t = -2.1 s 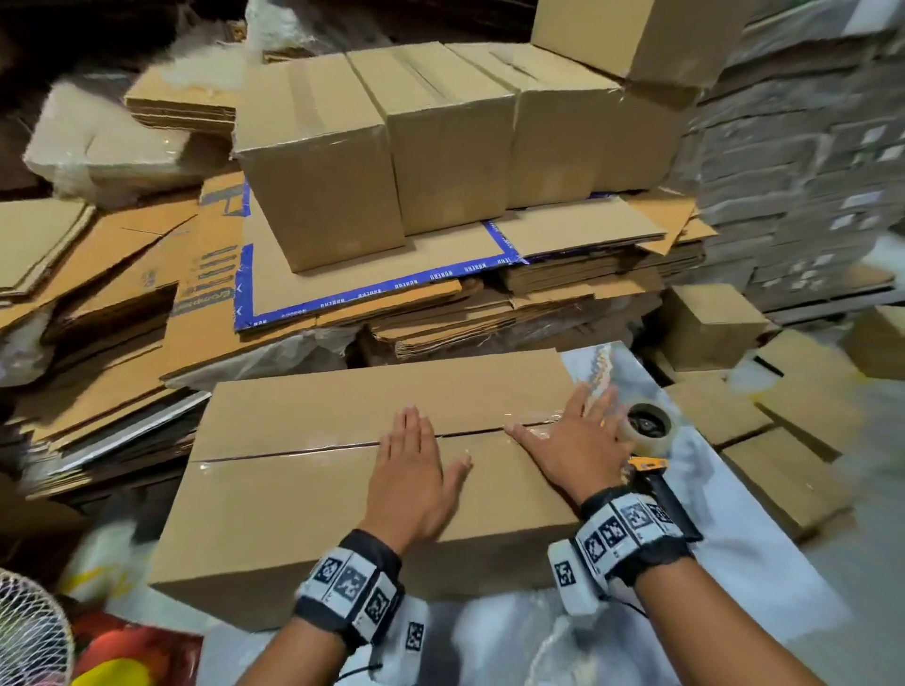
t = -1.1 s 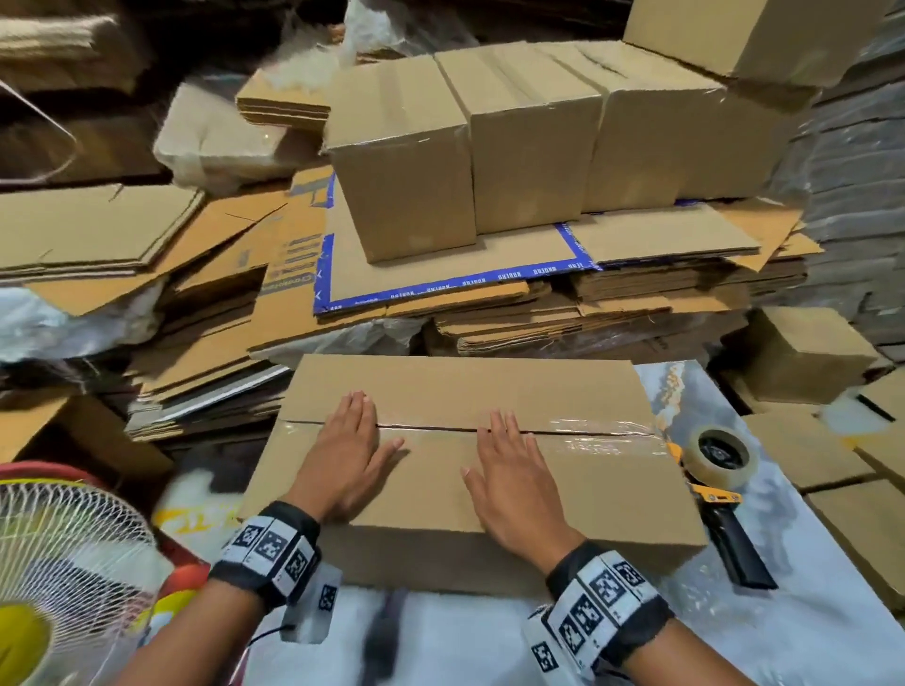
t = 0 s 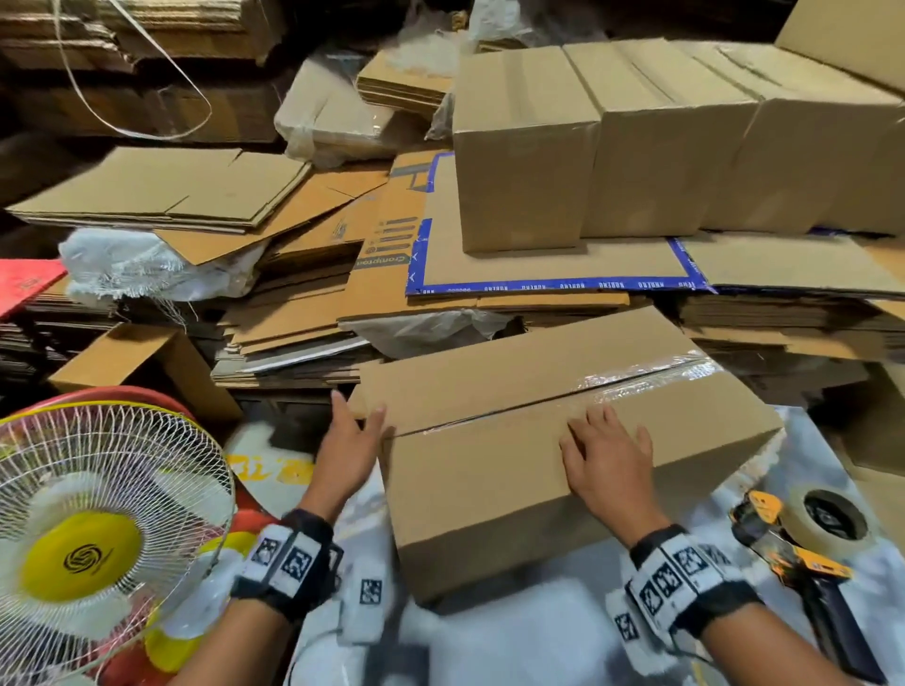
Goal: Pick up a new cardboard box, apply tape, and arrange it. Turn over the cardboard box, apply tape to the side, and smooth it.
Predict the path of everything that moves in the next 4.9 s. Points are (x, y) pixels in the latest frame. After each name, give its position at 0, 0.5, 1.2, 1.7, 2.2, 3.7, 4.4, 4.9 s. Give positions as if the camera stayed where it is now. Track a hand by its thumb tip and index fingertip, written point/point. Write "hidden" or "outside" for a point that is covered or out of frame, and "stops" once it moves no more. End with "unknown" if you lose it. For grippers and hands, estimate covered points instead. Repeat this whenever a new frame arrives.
long brown cardboard box: (554, 441) (564, 467) (748, 559) (691, 541) stops
orange and black tape dispenser with tape roll: (809, 552) (809, 552) (809, 552) (809, 552) (809, 552) outside (695, 564) (646, 553)
left hand: (380, 402)/(337, 386) (420, 435)/(393, 411) (639, 612)/(600, 534) (688, 635)/(633, 566) outside/(850, 561) (806, 561)/(850, 593) (573, 594)/(569, 594) (536, 580)/(601, 619)
right hand: (564, 437)/(567, 423) (613, 480)/(661, 446) outside/(714, 602) outside/(732, 602) outside outside outside outside

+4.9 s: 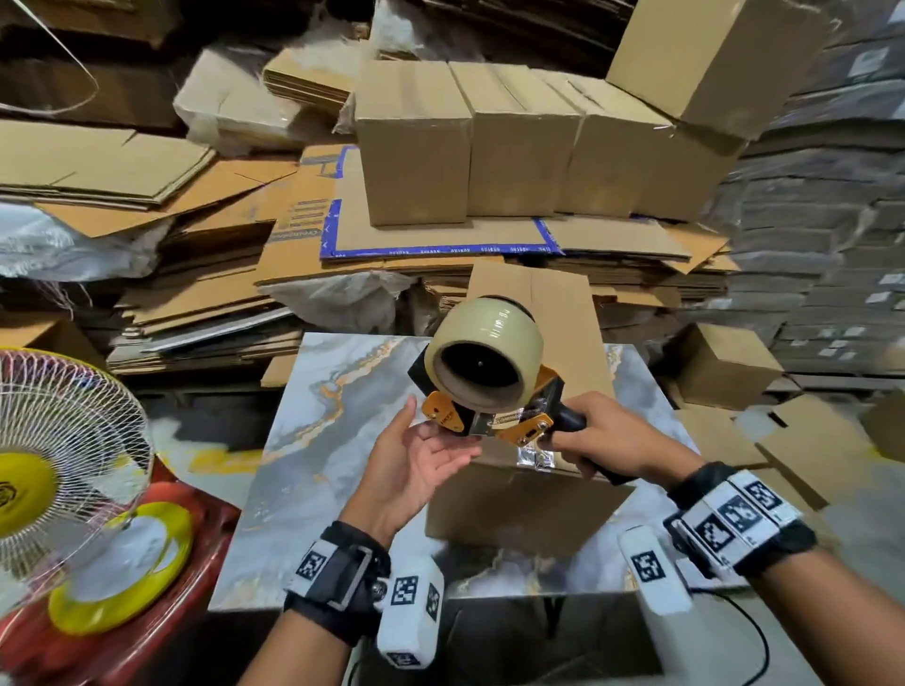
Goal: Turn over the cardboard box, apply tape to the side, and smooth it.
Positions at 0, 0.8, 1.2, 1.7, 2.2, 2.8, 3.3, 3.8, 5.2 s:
orange and black tape dispenser with tape roll: (489, 379) (484, 394) (483, 399) (477, 403) (507, 405) (490, 416) (496, 416) (487, 414) (662, 433)
left hand: (418, 398)/(462, 420) (437, 436)/(441, 436) (439, 448)/(446, 430) (437, 452)/(444, 435) (408, 438)/(407, 431) (412, 460)/(405, 462) (414, 446)/(423, 447) (438, 456)/(436, 476) (531, 489)/(528, 439)
right hand: (539, 442)/(562, 446) (546, 451)/(566, 453) (549, 458)/(572, 459) (546, 461)/(571, 462) (572, 459)/(595, 460) (543, 456)/(577, 457) (550, 458)/(581, 458) (554, 459)/(578, 456) (747, 479)/(769, 476)

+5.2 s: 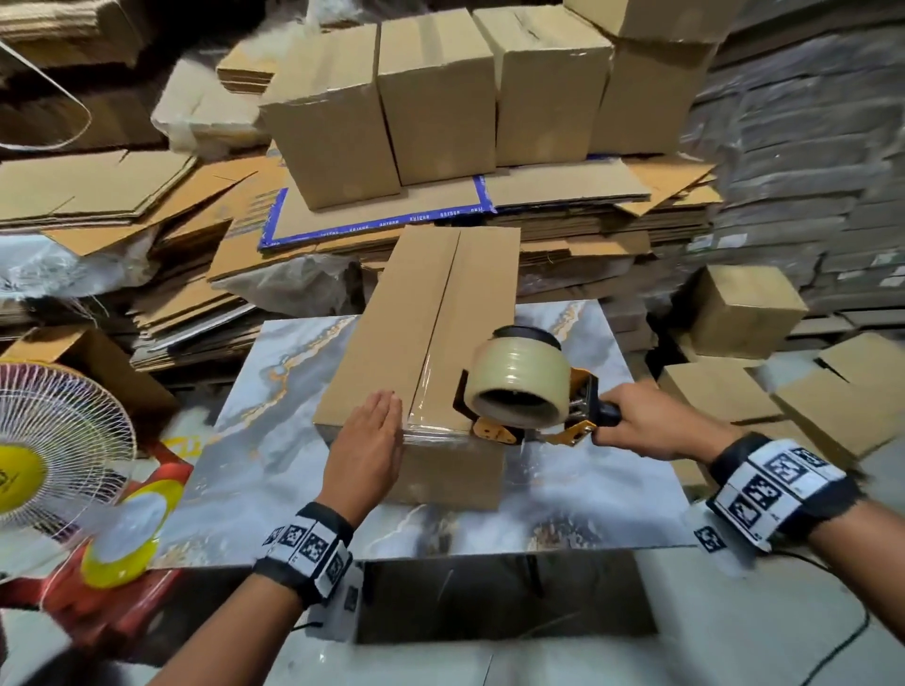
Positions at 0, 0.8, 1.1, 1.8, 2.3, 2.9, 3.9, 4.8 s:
orange and black tape dispenser with tape roll: (526, 393) (554, 422) (572, 421) (593, 442) stops
left hand: (394, 456)/(392, 408) (474, 446)/(465, 392) (473, 453)/(462, 397) (482, 468)/(463, 397) (456, 381)/(445, 343) (460, 385)/(452, 352) (438, 364)/(440, 347) (370, 373)/(368, 346)
right hand: (595, 437)/(616, 433) (616, 469)/(642, 467) (627, 476)/(642, 481) (573, 471)/(582, 489) (544, 376)/(539, 363) (526, 374)/(525, 372) (474, 408)/(504, 404) (464, 407)/(501, 373)

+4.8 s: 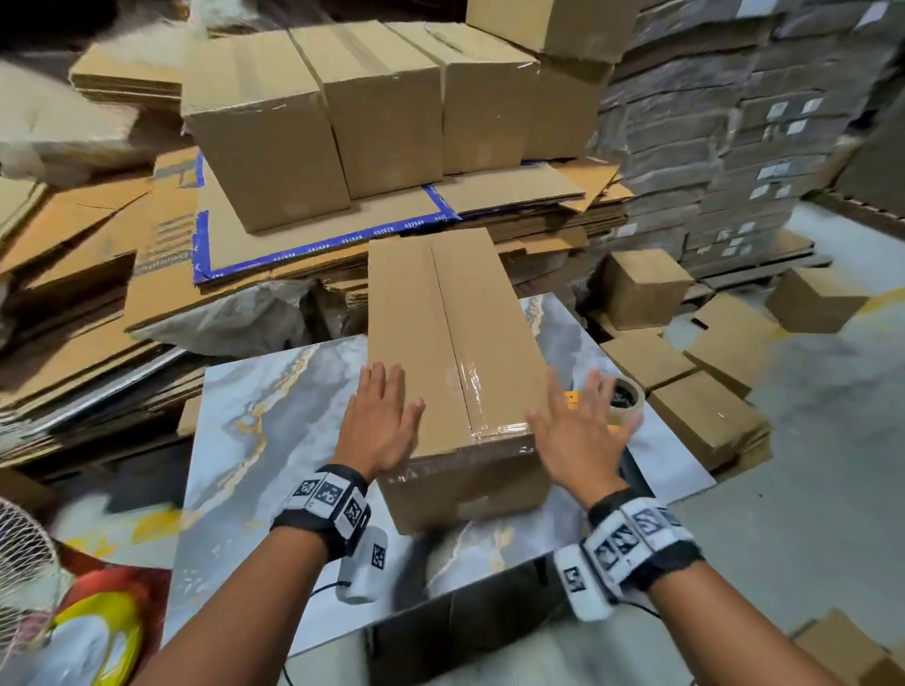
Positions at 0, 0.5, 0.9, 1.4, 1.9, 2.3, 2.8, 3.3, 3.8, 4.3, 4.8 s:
left hand: (420, 395)/(397, 368) (424, 394)/(401, 360) (411, 391)/(410, 379) (378, 464)/(403, 433) (399, 461)/(396, 444) (411, 459)/(397, 438) (417, 459)/(396, 441) (424, 462)/(395, 440) (452, 455)/(437, 415) (448, 448)/(443, 413) (453, 457)/(442, 415)
right hand: (533, 407)/(556, 367) (493, 413)/(516, 372) (510, 400)/(503, 374) (488, 432)/(479, 394) (481, 438)/(477, 394) (479, 436)/(476, 393) (481, 434)/(476, 394) (483, 431)/(476, 392) (483, 427)/(479, 394) (476, 451)/(490, 413) (473, 450)/(487, 411)

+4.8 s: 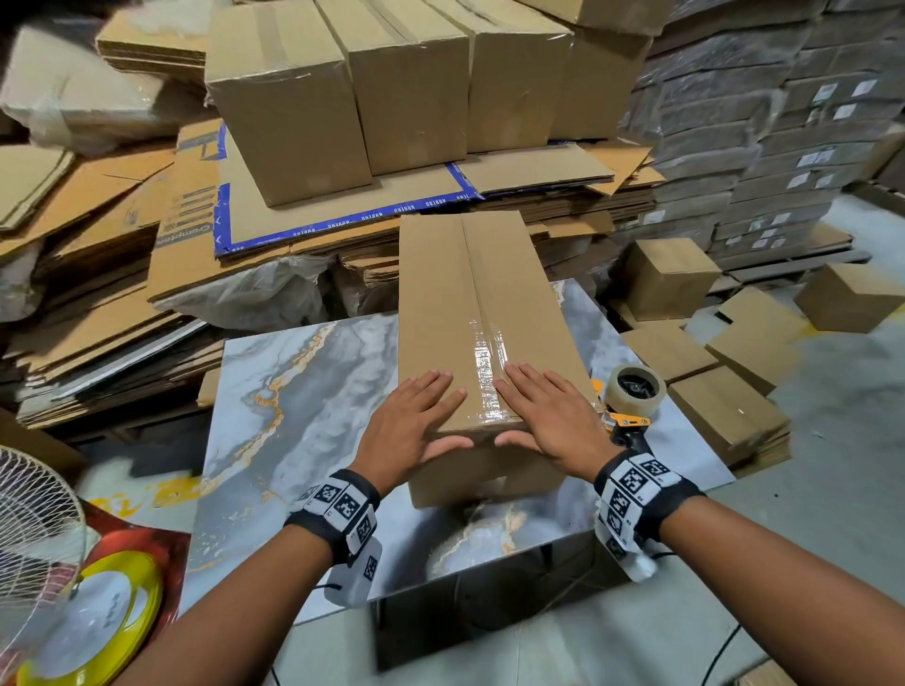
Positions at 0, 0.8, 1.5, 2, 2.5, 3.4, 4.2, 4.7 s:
left hand: (468, 438)/(459, 396) (522, 420)/(506, 372) (526, 420)/(505, 376) (524, 421)/(504, 376) (521, 421)/(504, 375) (527, 437)/(492, 380) (487, 428)/(472, 372) (488, 429)/(464, 375)
right hand: (489, 433)/(504, 395) (532, 442)/(523, 370) (588, 415)/(565, 384) (581, 426)/(563, 390) (580, 422)/(564, 393) (539, 417)/(521, 390) (535, 420)/(515, 381) (536, 419)/(526, 375)

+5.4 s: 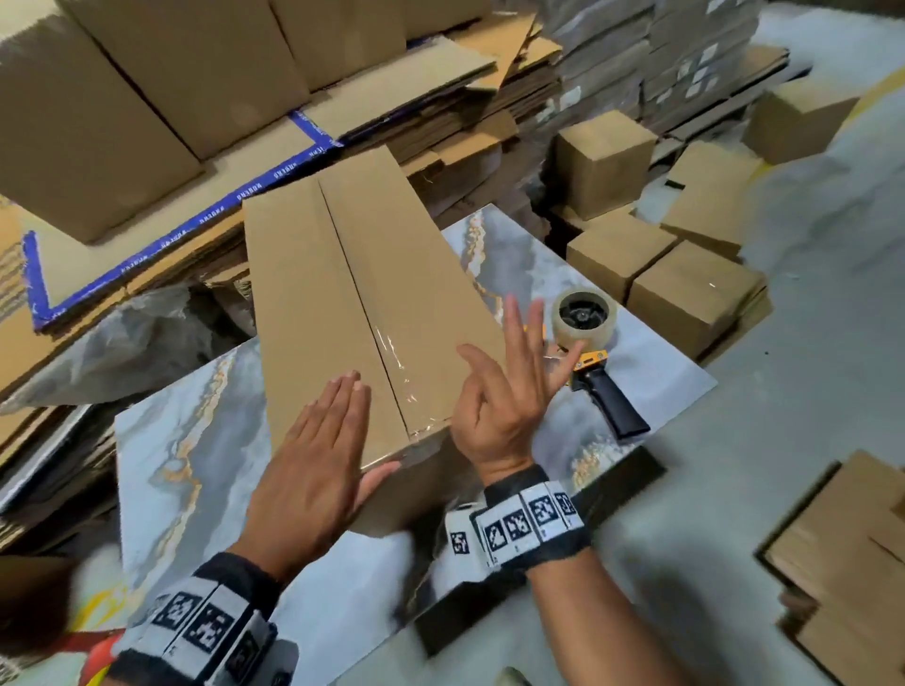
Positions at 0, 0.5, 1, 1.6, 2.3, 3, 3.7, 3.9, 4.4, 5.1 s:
long brown cardboard box: (371, 337) (371, 337) (371, 337) (371, 337) (388, 335) (256, 454) (275, 445) (282, 448) (279, 430) (294, 415)
left hand: (396, 459)/(361, 392) (395, 460)/(359, 395) (396, 455)/(362, 384) (277, 478)/(225, 492) (276, 477)/(317, 468) (338, 521)/(291, 488) (213, 544)/(221, 528) (64, 568)/(9, 566) (108, 584)/(80, 584) (200, 518)/(174, 519)
right hand: (485, 369)/(454, 347) (557, 321)/(520, 313) (521, 294)/(517, 287) (417, 400)/(425, 363) (489, 361)/(494, 313) (438, 375)/(423, 321) (378, 417)/(340, 374) (322, 469)/(313, 409) (347, 435)/(356, 382) (362, 448)/(391, 374)

